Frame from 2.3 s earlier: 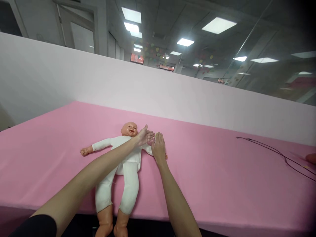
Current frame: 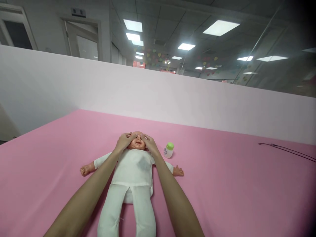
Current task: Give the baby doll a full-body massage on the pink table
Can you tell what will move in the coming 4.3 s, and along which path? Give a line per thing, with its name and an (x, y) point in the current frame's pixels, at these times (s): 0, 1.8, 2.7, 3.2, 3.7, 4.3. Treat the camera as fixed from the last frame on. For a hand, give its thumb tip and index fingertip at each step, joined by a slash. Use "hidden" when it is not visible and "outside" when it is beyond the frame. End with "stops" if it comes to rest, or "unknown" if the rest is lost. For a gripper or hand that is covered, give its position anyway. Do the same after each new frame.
left hand: (137, 134)/(134, 134) (135, 135)/(134, 138) (137, 147)/(138, 138) (137, 139)/(136, 139) (132, 145)/(136, 138) (127, 135)/(126, 133)

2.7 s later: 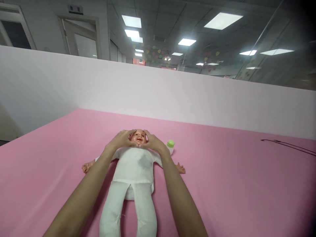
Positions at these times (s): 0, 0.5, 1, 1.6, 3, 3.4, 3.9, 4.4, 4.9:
left hand: (138, 145)/(139, 136) (137, 137)/(137, 137) (133, 143)/(137, 136) (127, 133)/(126, 131) (114, 148)/(111, 145) (116, 157)/(122, 153) (112, 146)/(110, 145) (119, 156)/(126, 157) (114, 147)/(114, 145)
right hand: (139, 146)/(140, 131) (141, 145)/(141, 131) (145, 144)/(141, 132) (157, 134)/(157, 131) (160, 153)/(161, 148) (148, 163)/(141, 159) (158, 154)/(162, 147) (152, 162)/(143, 159) (158, 154)/(158, 148)

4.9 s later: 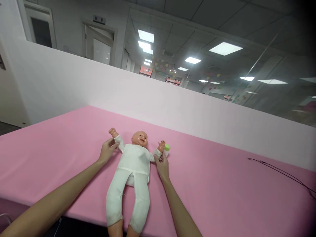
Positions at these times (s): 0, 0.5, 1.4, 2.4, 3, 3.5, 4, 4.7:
left hand: (120, 143)/(119, 142) (123, 149)/(127, 146) (122, 147)/(124, 144) (118, 142)/(117, 140) (123, 151)/(128, 149) (119, 143)/(119, 139) (123, 152)/(129, 150) (109, 141)/(105, 141)
right hand: (155, 155)/(156, 150) (151, 160)/(148, 153) (151, 158)/(150, 152) (153, 155)/(153, 154) (148, 162)/(147, 156) (152, 157)/(151, 154) (148, 162)/(147, 155) (171, 155)/(174, 156)

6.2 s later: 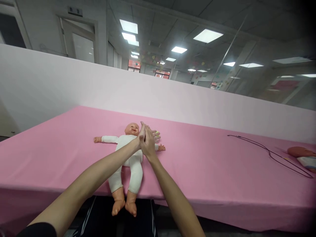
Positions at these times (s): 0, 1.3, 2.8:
left hand: (147, 123)/(158, 129) (128, 139)/(143, 134) (130, 143)/(131, 140)
right hand: (142, 133)/(144, 123) (107, 158)/(120, 132) (133, 143)/(134, 139)

